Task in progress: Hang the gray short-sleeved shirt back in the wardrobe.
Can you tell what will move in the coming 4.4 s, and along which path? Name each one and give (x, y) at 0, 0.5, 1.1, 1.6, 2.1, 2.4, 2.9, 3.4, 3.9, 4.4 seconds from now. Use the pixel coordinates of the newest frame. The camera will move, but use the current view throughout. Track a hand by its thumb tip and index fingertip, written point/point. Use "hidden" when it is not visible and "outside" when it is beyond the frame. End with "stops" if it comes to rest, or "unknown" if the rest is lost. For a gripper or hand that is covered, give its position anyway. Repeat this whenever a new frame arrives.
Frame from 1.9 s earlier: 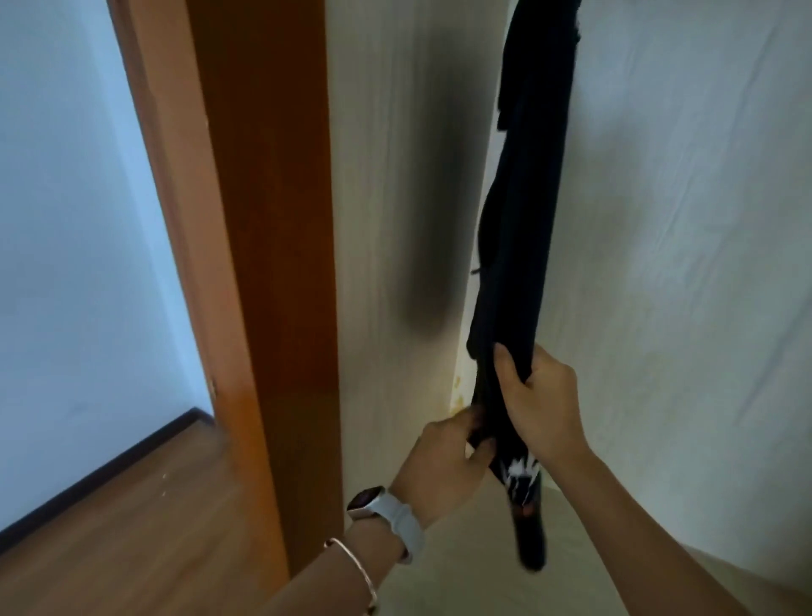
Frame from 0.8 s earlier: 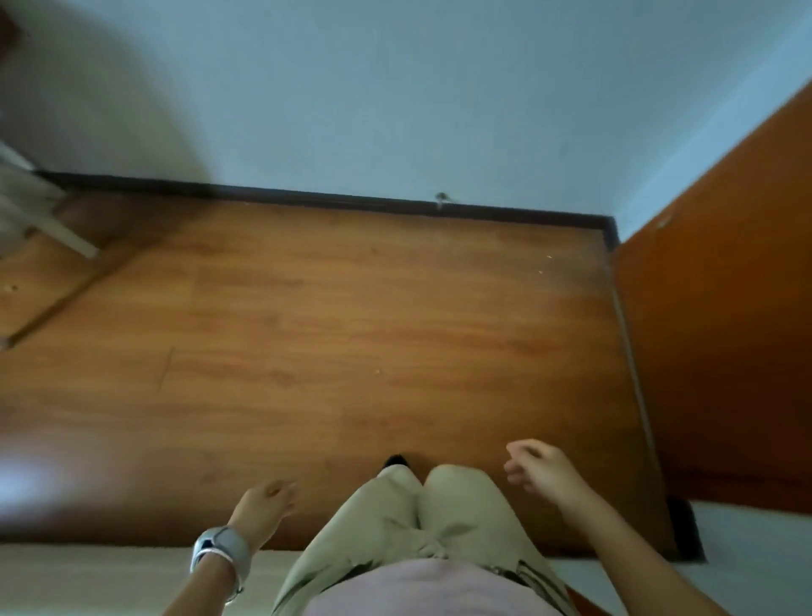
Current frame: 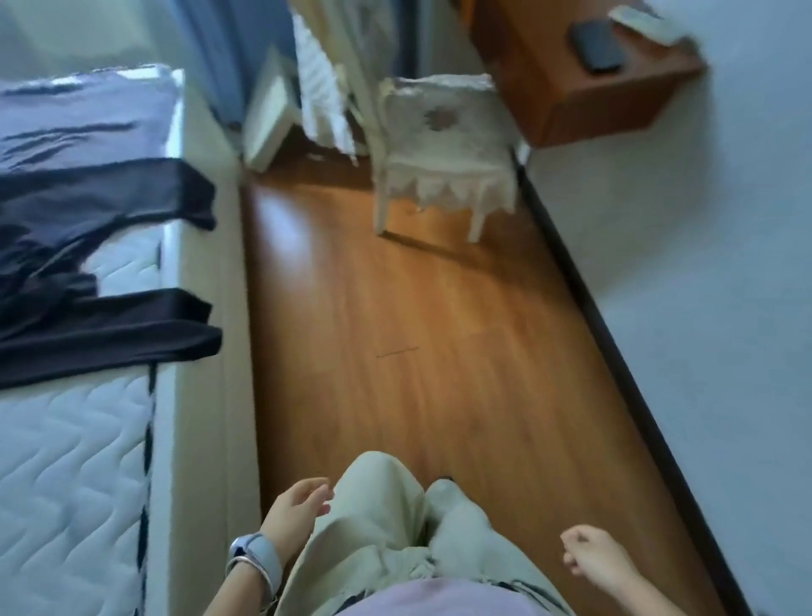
gray T-shirt on a blue hanger: (82, 124) (82, 124) (82, 124) (82, 124) (82, 124) (82, 124) (48, 165) (46, 159) outside outside
left hand: (321, 492)/(329, 487) (220, 356)/(225, 359) (202, 221)/(210, 232) (163, 163)/(174, 172) (74, 99)/(86, 108) (9, 110)/(15, 120) outside outside outside outside
right hand: (567, 539)/(560, 556) (401, 278)/(399, 285) (342, 141)/(338, 140) (257, 66)/(254, 68) (161, 23)/(163, 30) (64, 55)/(71, 62) outside outside outside outside

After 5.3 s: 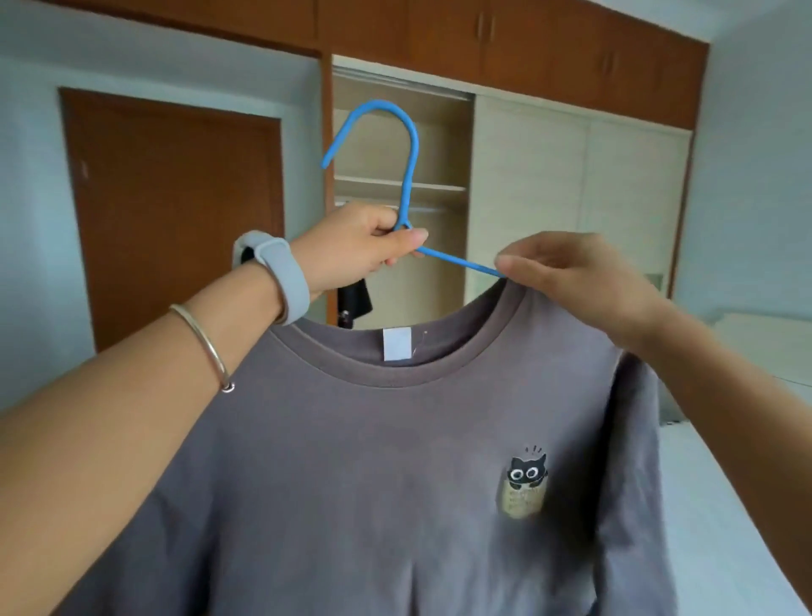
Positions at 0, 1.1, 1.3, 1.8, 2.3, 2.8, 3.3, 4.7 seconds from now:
gray T-shirt on a blue hanger: (393, 489) (293, 375) (289, 357) (341, 347) (374, 329) (383, 322) (405, 304) (438, 258)
left hand: (426, 226)/(409, 259) (273, 302)/(271, 292) (287, 314)/(294, 305) (341, 322)/(338, 327) (382, 298)/(388, 297) (395, 298)/(401, 302) (414, 262)/(419, 261) (438, 232)/(440, 234)
right hand: (493, 259)/(490, 263) (307, 281)/(313, 288) (306, 277)/(312, 285) (361, 278)/(366, 286) (386, 277)/(389, 281) (395, 270)/(398, 272) (414, 271)/(416, 268) (446, 231)/(447, 235)

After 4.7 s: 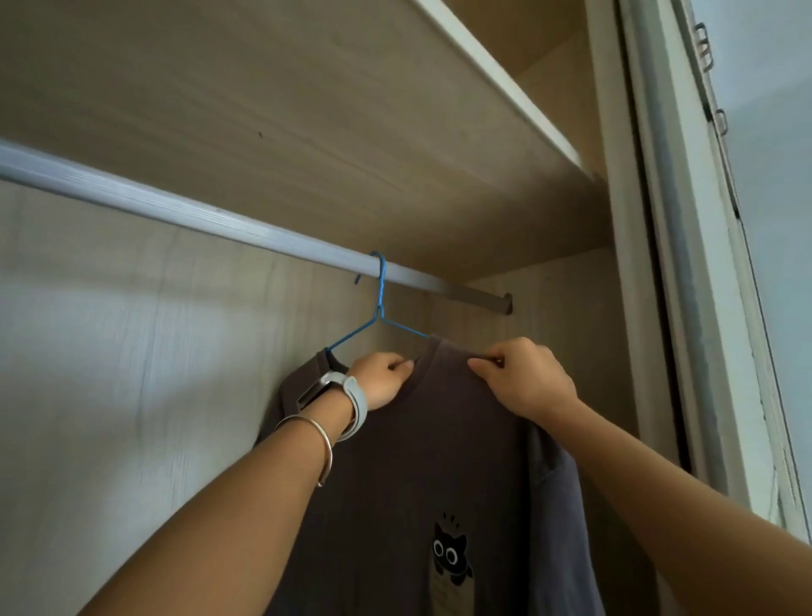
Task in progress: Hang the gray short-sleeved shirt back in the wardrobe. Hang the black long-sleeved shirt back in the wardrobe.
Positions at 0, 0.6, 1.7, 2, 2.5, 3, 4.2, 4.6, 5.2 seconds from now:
gray T-shirt on a blue hanger: (425, 495) outside hidden hidden hidden hidden hidden hidden hidden
left hand: (411, 359)/(409, 368) outside unknown
right hand: (470, 353)/(472, 374) outside unknown

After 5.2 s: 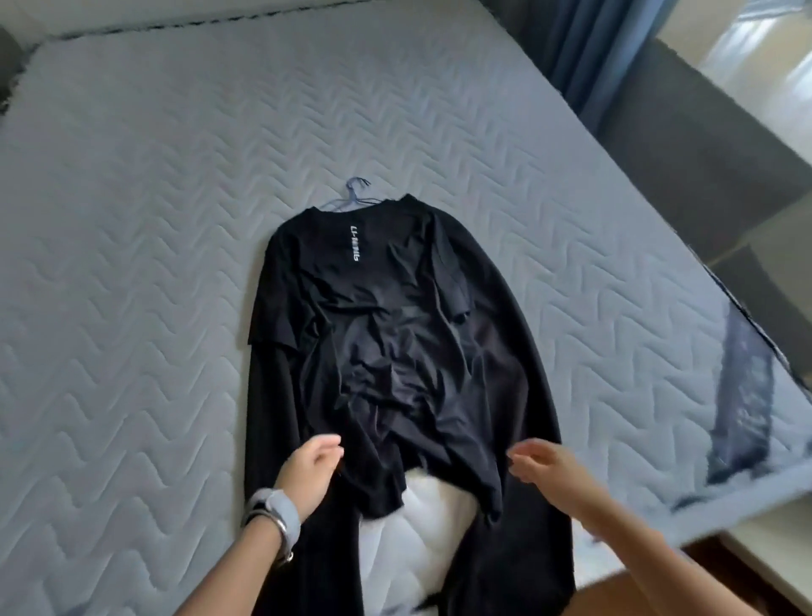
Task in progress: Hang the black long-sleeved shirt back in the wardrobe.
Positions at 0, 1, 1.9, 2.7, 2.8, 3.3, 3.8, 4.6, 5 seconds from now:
black Li-Ning shirt on a blue hanger: (374, 343) (374, 290) (328, 381) hidden hidden hidden hidden hidden hidden
left hand: (339, 454)/(347, 443) (367, 283)/(359, 265) (168, 176)/(188, 178) unknown
right hand: (513, 461)/(503, 459) (374, 196)/(373, 199) (242, 215)/(238, 227) unknown

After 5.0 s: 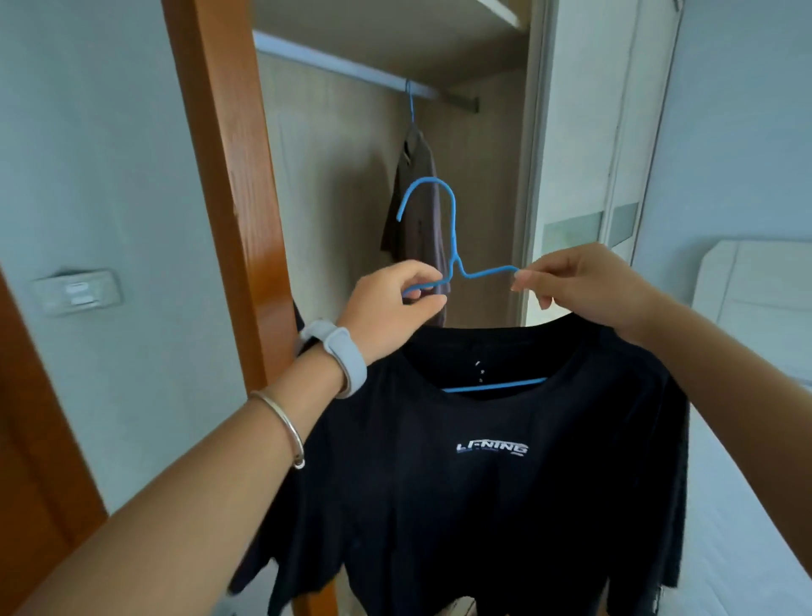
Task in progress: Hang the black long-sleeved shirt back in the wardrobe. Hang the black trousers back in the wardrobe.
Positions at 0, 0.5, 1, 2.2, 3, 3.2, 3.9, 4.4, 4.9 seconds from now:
black Li-Ning shirt on a blue hanger: (488, 476) (494, 381) (413, 275) (407, 234) (408, 302) (408, 302) hidden hidden hidden
left hand: (439, 291)/(443, 273) (480, 239)/(485, 249) (411, 153)/(423, 161) (406, 133)/(413, 138) (414, 498)/(411, 502) outside outside outside unknown
right hand: (512, 268)/(507, 285) (490, 240)/(486, 248) (441, 194)/(437, 188) (418, 167)/(419, 161) (459, 423)/(458, 422) (476, 479)/(473, 481) outside outside unknown

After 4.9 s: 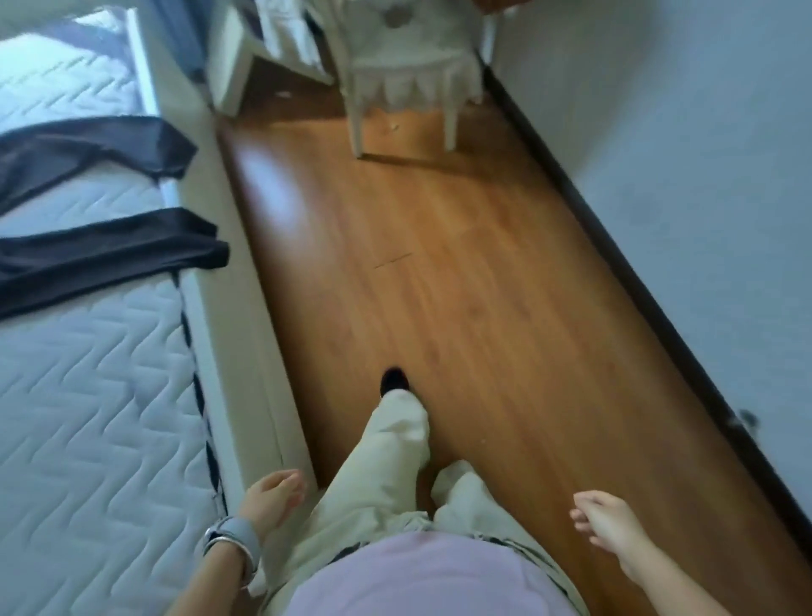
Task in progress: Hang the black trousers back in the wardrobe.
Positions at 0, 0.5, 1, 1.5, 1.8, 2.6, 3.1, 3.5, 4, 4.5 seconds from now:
black trousers on a purple hanger: (63, 254) (63, 254) (63, 254) (63, 254) (63, 254) (63, 254) outside outside outside outside
left hand: (296, 477)/(305, 476) (244, 356)/(253, 358) (236, 238)/(245, 240) (202, 256)/(213, 252) (119, 213)/(136, 220) outside outside outside outside outside
right hand: (581, 499)/(569, 504) (412, 239)/(408, 246) (383, 131)/(385, 139) (229, 98)/(231, 105) (194, 84)/(197, 91) outside outside outside outside outside

